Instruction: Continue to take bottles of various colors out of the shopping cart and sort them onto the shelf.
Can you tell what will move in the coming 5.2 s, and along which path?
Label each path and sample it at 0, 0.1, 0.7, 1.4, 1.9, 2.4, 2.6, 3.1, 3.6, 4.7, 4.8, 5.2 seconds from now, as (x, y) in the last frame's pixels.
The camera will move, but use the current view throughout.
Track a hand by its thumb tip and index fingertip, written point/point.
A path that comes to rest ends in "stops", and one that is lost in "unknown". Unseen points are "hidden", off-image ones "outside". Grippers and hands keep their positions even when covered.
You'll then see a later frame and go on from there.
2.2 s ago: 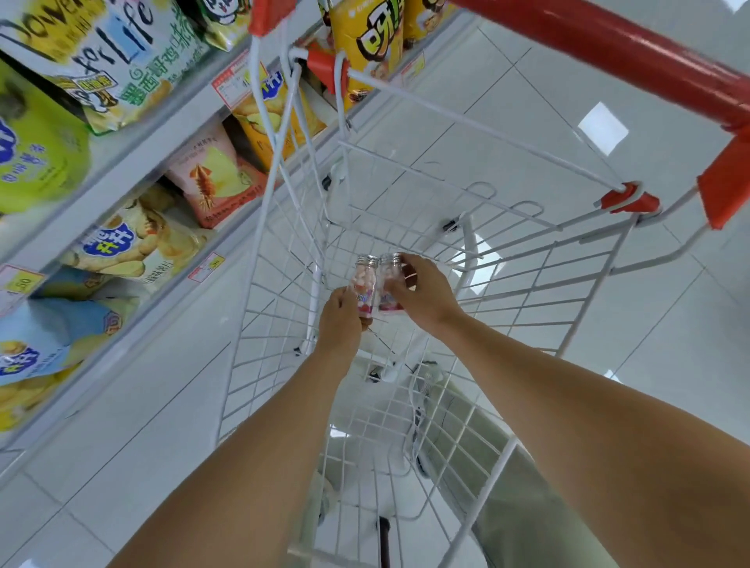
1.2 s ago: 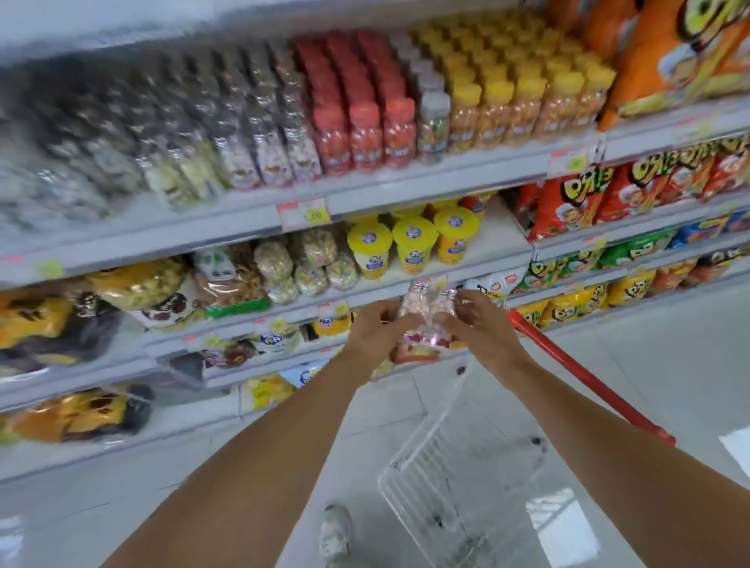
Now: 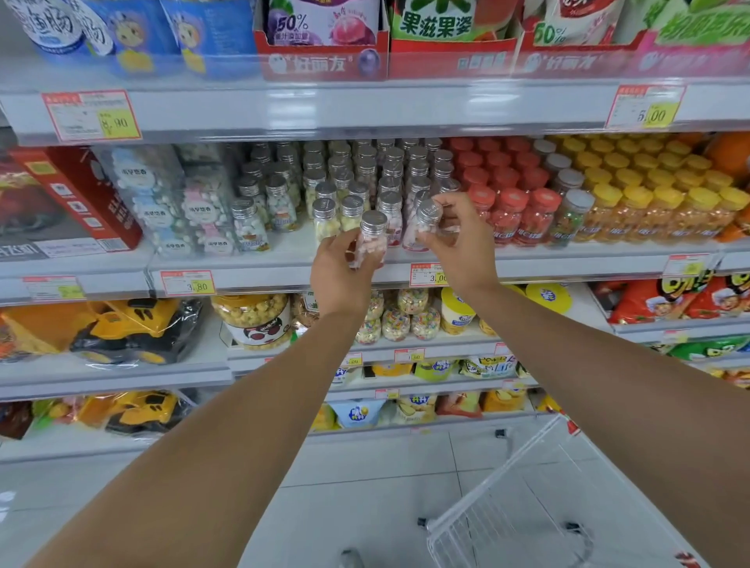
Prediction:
silver-capped bottle of pink candies: (373, 238) (374, 237) (386, 220) (388, 219) (380, 230) stops
left hand: (377, 248)/(358, 230) (377, 248)/(359, 229) (387, 234)/(368, 208) (388, 226)/(373, 207) (343, 237)/(323, 218) (330, 232)/(311, 207) (331, 229)/(311, 202) (334, 233)/(316, 213) (332, 240)/(317, 220) (326, 230)/(314, 193) (326, 228)/(314, 192) (312, 180)/(325, 170)
right hand: (422, 236)/(433, 203) (421, 233)/(430, 200) (425, 226)/(433, 194) (391, 221)/(395, 188) (394, 222)/(395, 199) (369, 217)/(373, 195) (350, 215)/(354, 190) (344, 214)/(348, 196) (340, 217)/(346, 195) (347, 230)/(345, 197) (344, 229)/(343, 197) (359, 184)/(352, 168)

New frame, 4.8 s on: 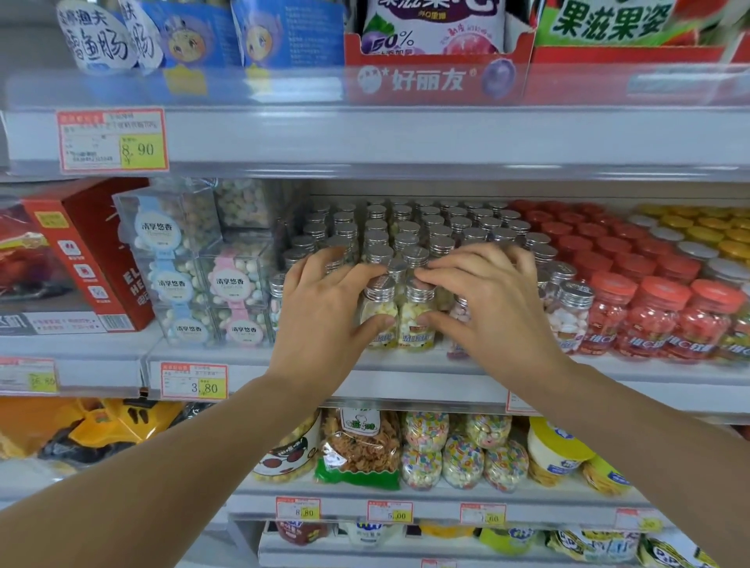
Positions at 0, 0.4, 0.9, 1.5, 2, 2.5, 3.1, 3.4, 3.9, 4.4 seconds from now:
left hand: (391, 317)/(378, 269) (381, 252)/(396, 242) (404, 269)/(408, 256) (400, 287)/(404, 258) (387, 301)/(365, 278) (400, 305)/(371, 278) (334, 310)/(325, 262) (333, 309)/(325, 262) (335, 311)/(328, 263) (399, 314)/(362, 300)
right hand: (416, 319)/(416, 277) (442, 261)/(432, 241) (429, 252)/(425, 246) (418, 258)/(422, 246) (400, 301)/(410, 277) (407, 300)/(429, 283) (384, 260)/(370, 240) (380, 256)/(357, 242) (374, 258)/(352, 245) (421, 239)/(411, 243)

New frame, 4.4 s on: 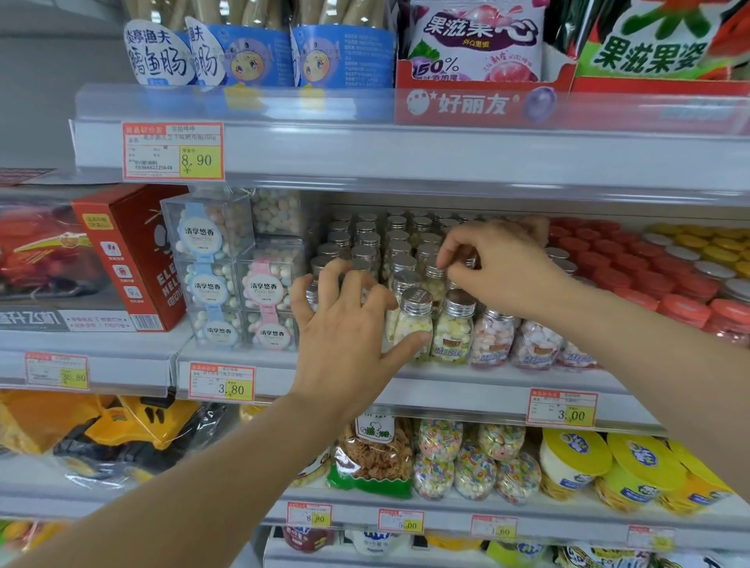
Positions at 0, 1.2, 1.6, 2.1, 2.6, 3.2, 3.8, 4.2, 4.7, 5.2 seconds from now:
silver-capped bottle of blue and pastel candies: hidden hidden hidden hidden hidden (357, 295) (358, 296) (356, 313) stops
left hand: (427, 324)/(388, 309) (422, 325)/(387, 313) (420, 325)/(394, 277) (417, 337)/(387, 308) (408, 330)/(376, 301) (308, 327)/(302, 290) (308, 318)/(302, 283) (313, 319)/(306, 282) (316, 315)/(308, 273) (337, 307)/(338, 275)
right hand: (448, 251)/(438, 255) (423, 266)/(434, 267) (430, 280)/(435, 256) (430, 332)/(448, 289) (418, 324)/(443, 287) (352, 279)/(348, 246) (345, 271)/(350, 251) (340, 282)/(340, 262) (369, 243)/(363, 233) (365, 261)/(362, 246)

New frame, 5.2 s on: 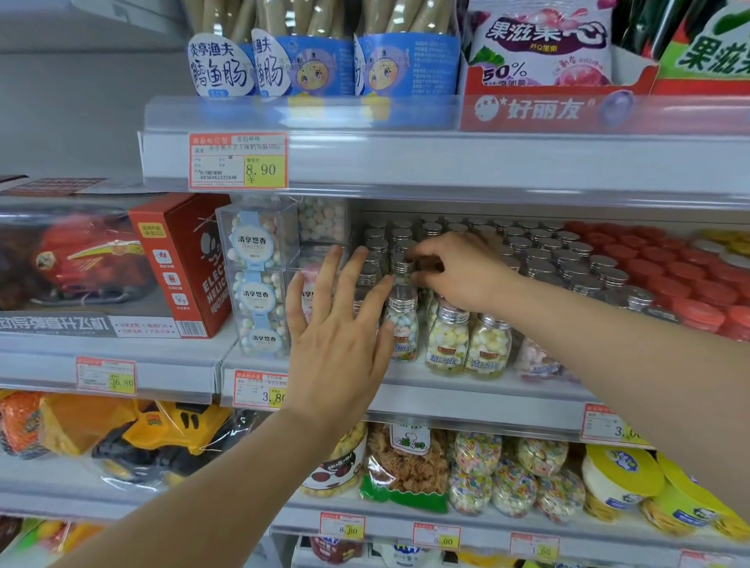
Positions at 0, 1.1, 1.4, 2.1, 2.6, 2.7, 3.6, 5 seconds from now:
left hand: (384, 316)/(382, 283) (385, 325)/(386, 276) (388, 332)/(380, 273) (415, 321)/(401, 271) (415, 318)/(402, 269) (415, 320)/(403, 270) (416, 322)/(403, 270) (406, 321)/(392, 268)
right hand: (407, 269)/(402, 253) (395, 280)/(392, 260) (408, 259)/(398, 252) (418, 254)/(412, 259) (417, 222)/(396, 250) (419, 219)/(395, 255) (423, 230)/(387, 259) (415, 224)/(395, 236)

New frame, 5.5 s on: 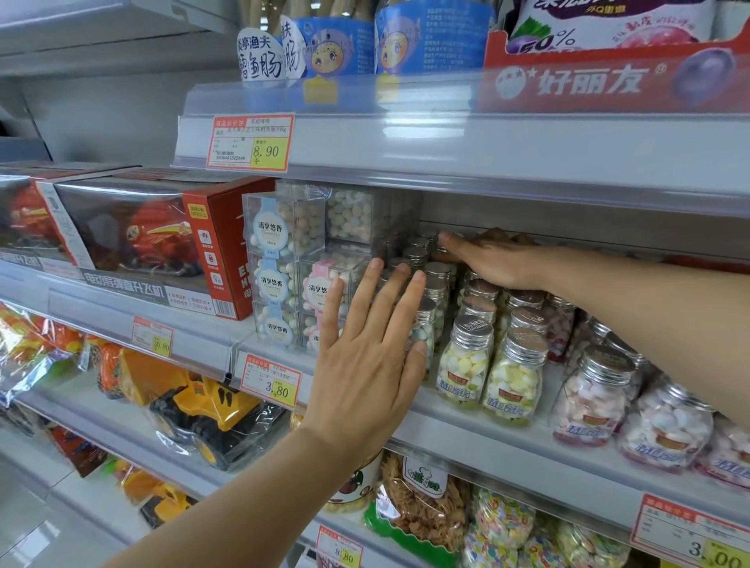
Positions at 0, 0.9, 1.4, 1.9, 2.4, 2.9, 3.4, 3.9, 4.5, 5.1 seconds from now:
left hand: (418, 333)/(414, 275) (419, 330)/(415, 272) (419, 331)/(415, 272) (436, 328)/(428, 269) (540, 371)/(539, 322) (547, 377)/(538, 324) (567, 382)/(564, 326) (578, 383)/(558, 333) (564, 371)/(557, 316) (558, 365)/(555, 315)
right hand: (436, 227)/(436, 244) (427, 242)/(437, 271) (430, 237)/(438, 261) (453, 238)/(445, 241) (570, 293)/(558, 282) (585, 379)/(590, 351) (658, 346)/(654, 324) (665, 346)/(648, 311) (590, 290)/(549, 286) (598, 263)/(549, 303)

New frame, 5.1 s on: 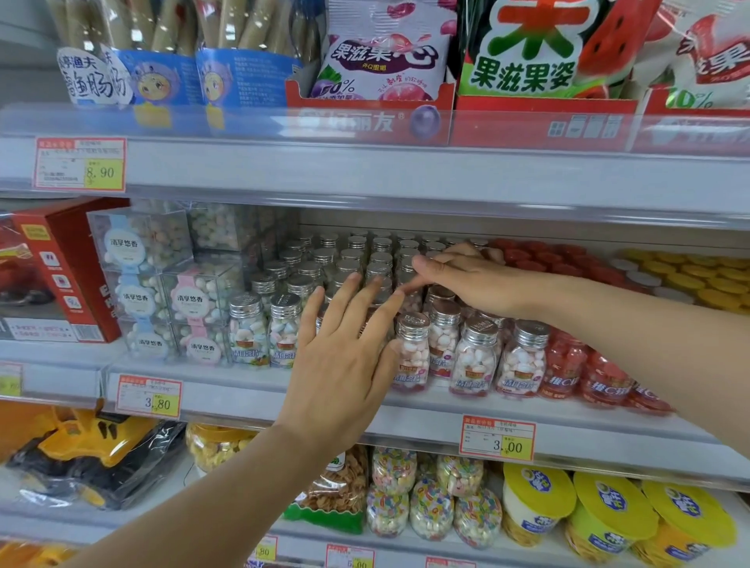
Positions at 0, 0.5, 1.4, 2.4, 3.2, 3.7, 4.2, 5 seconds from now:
silver-capped bottle of pink and white candies: (443, 340) (443, 340) (443, 340) (443, 340) (443, 340) (445, 338) (432, 318) (431, 313)
left hand: (393, 332)/(395, 294) (391, 330)/(392, 294) (388, 331)/(390, 295) (411, 340)/(402, 311) (391, 330)/(388, 308) (393, 334)/(396, 307) (394, 337)/(399, 309) (417, 329)/(422, 305)
right hand: (416, 250)/(394, 285) (405, 259)/(401, 303) (408, 251)/(396, 304) (446, 305)/(458, 293) (408, 274)/(409, 295) (424, 321)/(426, 290) (410, 310)/(403, 288) (424, 295)/(409, 274)

